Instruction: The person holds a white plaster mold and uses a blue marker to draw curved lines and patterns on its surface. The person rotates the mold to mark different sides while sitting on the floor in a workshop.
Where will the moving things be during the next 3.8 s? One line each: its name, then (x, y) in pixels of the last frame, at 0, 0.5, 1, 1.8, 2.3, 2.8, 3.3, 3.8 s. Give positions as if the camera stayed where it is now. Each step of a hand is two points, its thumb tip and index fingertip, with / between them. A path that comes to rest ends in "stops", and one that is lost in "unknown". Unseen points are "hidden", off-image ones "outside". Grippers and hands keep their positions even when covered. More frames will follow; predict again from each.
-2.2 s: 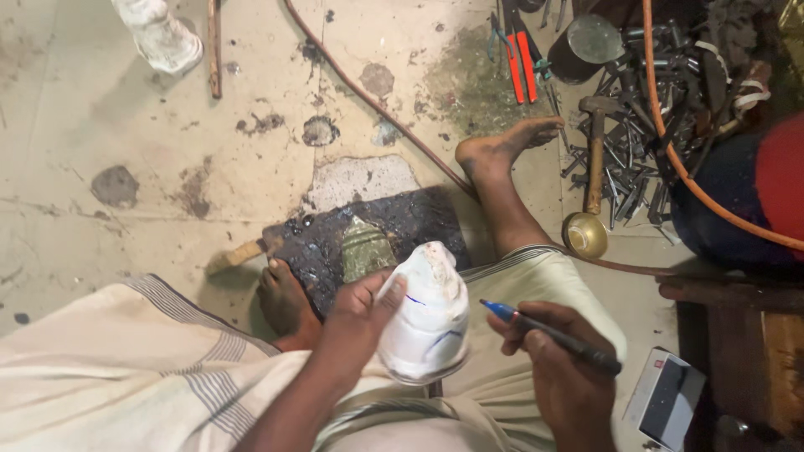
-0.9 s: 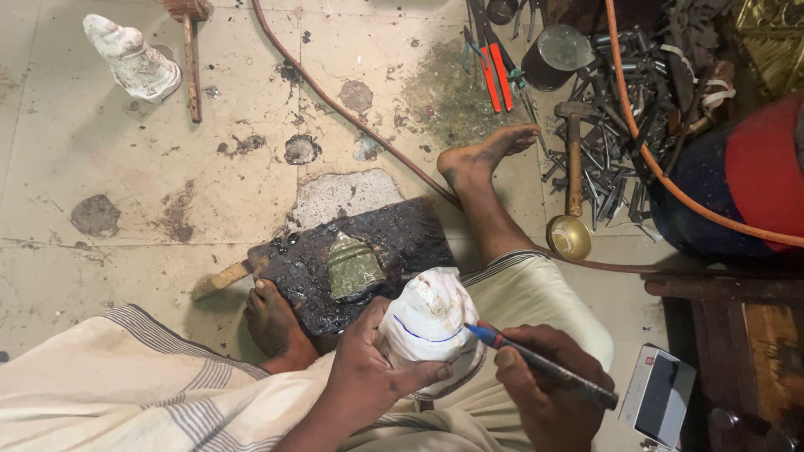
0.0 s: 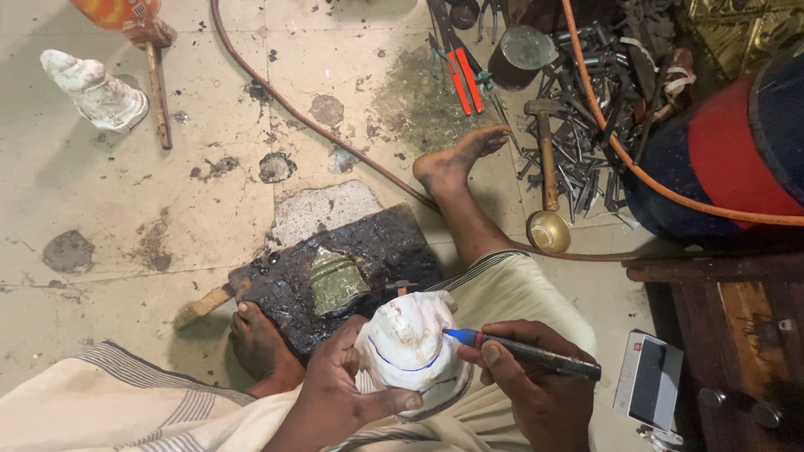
blue marker pen: (521, 352) (521, 340) (526, 347) (521, 358) (521, 352) (521, 354) (531, 364) (504, 395)
left hand: (415, 401)/(401, 345) (412, 416)/(402, 348) (410, 414)/(402, 351) (408, 415)/(398, 351) (401, 419)/(396, 352) (403, 400)/(398, 328) (393, 373)/(395, 315) (370, 321)/(391, 312)
right hand: (493, 345)/(487, 333) (493, 336)/(489, 318) (494, 338)/(488, 326) (497, 355)/(491, 340) (496, 348)/(489, 334) (498, 347)/(484, 338) (517, 355)/(503, 336) (479, 384)/(479, 364)

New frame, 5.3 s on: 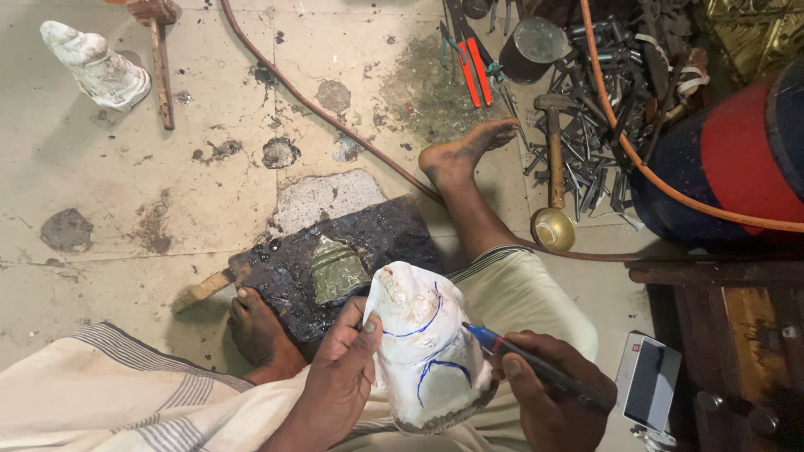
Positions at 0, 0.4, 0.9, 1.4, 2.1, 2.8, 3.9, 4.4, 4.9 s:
white plaster mold with blue lines: (425, 345) (422, 348) (425, 359) (428, 368) (430, 376) (418, 334) (387, 311) stops
blue marker pen: (534, 365) (526, 395) (535, 399) (543, 380) (541, 365) (561, 360) (411, 386) (411, 390) (428, 381)
left hand: (372, 321)/(395, 307) (367, 324)/(392, 306) (364, 333)/(392, 316) (365, 339)/(391, 326) (368, 347)/(395, 337) (362, 318)/(384, 300) (334, 323)/(373, 287) (340, 326)/(375, 294) (347, 328)/(374, 299)
right hand: (513, 357)/(513, 340) (501, 380)/(497, 363) (516, 395)/(506, 371) (526, 380)/(516, 357) (525, 363)/(515, 349) (549, 359)/(540, 335) (393, 380)/(396, 358) (391, 380)/(393, 363) (407, 374)/(411, 353)

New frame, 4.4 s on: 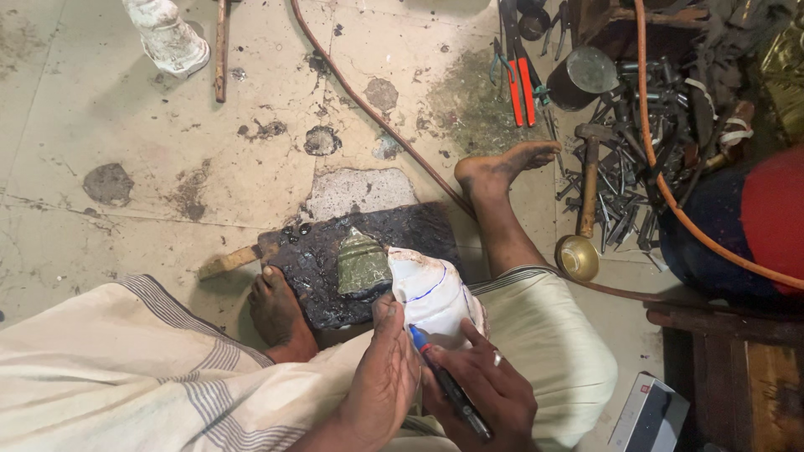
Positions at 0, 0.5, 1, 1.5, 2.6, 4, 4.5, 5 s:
white plaster mold with blue lines: (433, 304) (435, 305) (442, 310) (445, 315) (455, 324) (451, 368) (467, 355) (478, 354)
blue marker pen: (450, 382) (468, 376) (505, 366) (529, 357) (580, 337) (528, 338) (545, 315) (545, 310)
left hand: (386, 308)/(419, 284) (395, 311)/(421, 288) (400, 314)/(424, 288) (403, 321)/(430, 291) (394, 314)/(418, 292) (380, 303)/(422, 312) (388, 297)/(433, 301) (435, 328)/(454, 290)
right hand: (429, 369)/(436, 352) (445, 366)/(455, 345) (478, 357)/(487, 332) (510, 347)/(510, 329) (578, 333)/(564, 317) (508, 338)/(502, 338) (515, 316)/(509, 309) (520, 310)/(514, 305)

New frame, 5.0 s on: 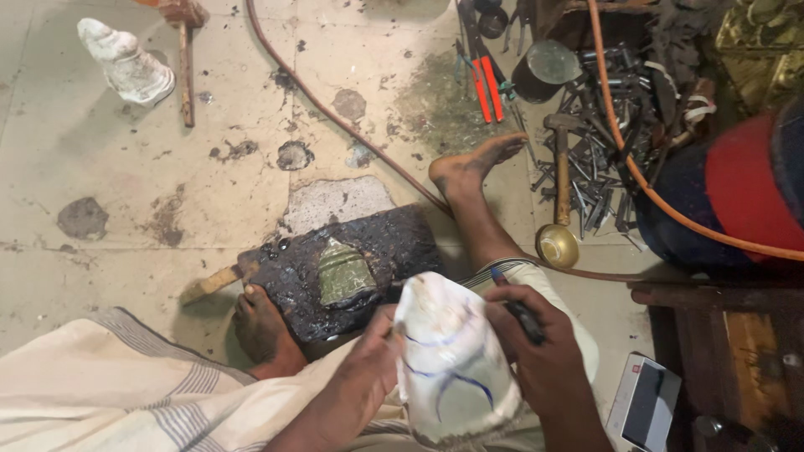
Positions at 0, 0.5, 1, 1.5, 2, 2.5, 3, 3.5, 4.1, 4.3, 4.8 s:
white plaster mold with blue lines: (452, 358) (519, 401) (486, 379) (460, 373) (451, 374) (456, 370) (460, 364) (465, 368) (468, 366) (468, 364) (466, 359)
blue marker pen: (516, 309) (571, 345) (557, 337) (542, 342) (530, 342) (539, 341) (537, 338) (541, 331) (543, 325) (541, 325) (535, 320)
left hand: (404, 336)/(425, 297) outside/(456, 354) (438, 427)/(437, 319) (426, 386)/(431, 312) (419, 384)/(426, 312) (419, 373)/(433, 308) (393, 338)/(426, 313) (400, 357)/(421, 316) (396, 348)/(427, 309) (392, 342)/(426, 308) (399, 336)/(436, 308)
right hand: (492, 311)/(487, 307) (556, 358)/(553, 346) (544, 340)/(538, 332) (523, 342)/(519, 331) (504, 345)/(502, 337) (516, 345)/(510, 336) (511, 335)/(502, 328) (516, 336)/(514, 324) (515, 329)/(511, 317) (514, 327)/(509, 319) (509, 320)/(502, 314)

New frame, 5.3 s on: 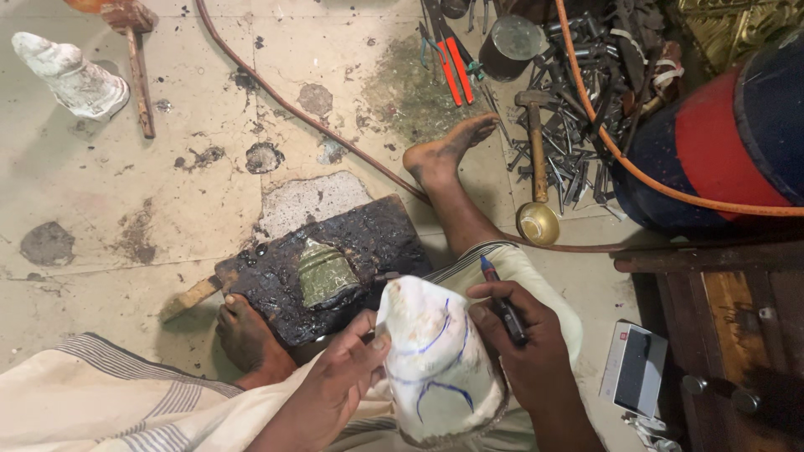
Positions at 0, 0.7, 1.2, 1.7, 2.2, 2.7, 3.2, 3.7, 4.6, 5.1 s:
white plaster mold with blue lines: (437, 360) (399, 394) (399, 395) (409, 403) (412, 413) (405, 415) (407, 415) (406, 406) (399, 403) (400, 403)
blue marker pen: (504, 301) (540, 304) (546, 423) (583, 427) (581, 424) (572, 427) (574, 425) (566, 443) outside (521, 445)
left hand: (381, 334)/(409, 314) (360, 330)/(369, 328) (370, 334)/(375, 326) (365, 351)/(382, 331) (366, 380)/(394, 347) (370, 390)/(393, 351) (376, 387)/(395, 354) (389, 359)/(389, 347) (386, 348)/(385, 342) (384, 349)/(384, 348)
right hand: (476, 312)/(474, 300) (559, 304)/(525, 278) (525, 418)/(519, 395) (569, 418)/(553, 393) (552, 411)/(538, 381) (529, 425)/(522, 399) (533, 409)/(529, 389) (537, 414)/(513, 402) (515, 427)/(492, 413) (521, 443)/(506, 417)

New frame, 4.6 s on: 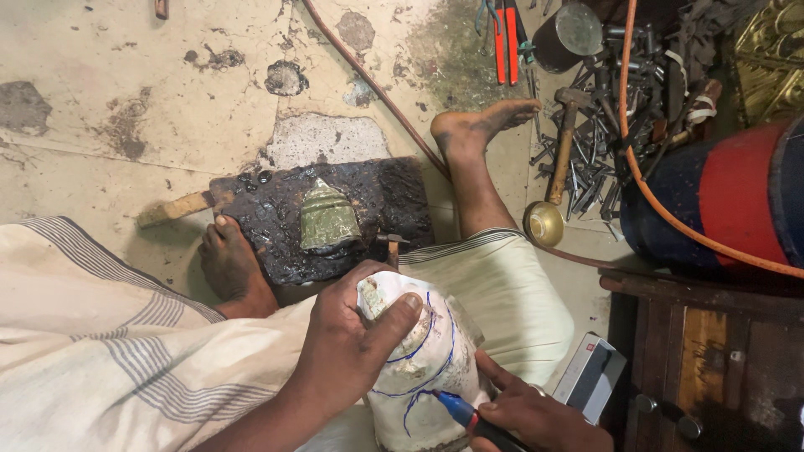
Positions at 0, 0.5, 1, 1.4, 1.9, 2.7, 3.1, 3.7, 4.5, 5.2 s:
white plaster mold with blue lines: (418, 360) (419, 361) (423, 363) (429, 366) (432, 368) (433, 371) (433, 372) (431, 377) (347, 370) (465, 338)
blue marker pen: (484, 427) (515, 420) (552, 401) (504, 429) (525, 419) (537, 428) (522, 427) (535, 428) (468, 348) (509, 345)
left hand: (415, 303)/(410, 297) (412, 304)/(409, 303) (412, 310)/(409, 299) (410, 319)/(413, 300) (412, 325)/(416, 305) (415, 330)/(420, 312) (416, 335)/(420, 314) (412, 345)/(421, 321) (318, 353)/(326, 297) (428, 352)/(437, 269)
right hand: (495, 401)/(473, 384) (514, 419)/(505, 392) (533, 395)/(527, 371) (510, 403)/(509, 431) (508, 404)/(497, 424) (530, 400)/(520, 433) (510, 405)/(500, 429) (552, 439)/(524, 403) (455, 362)/(449, 330) (498, 346)/(501, 338)

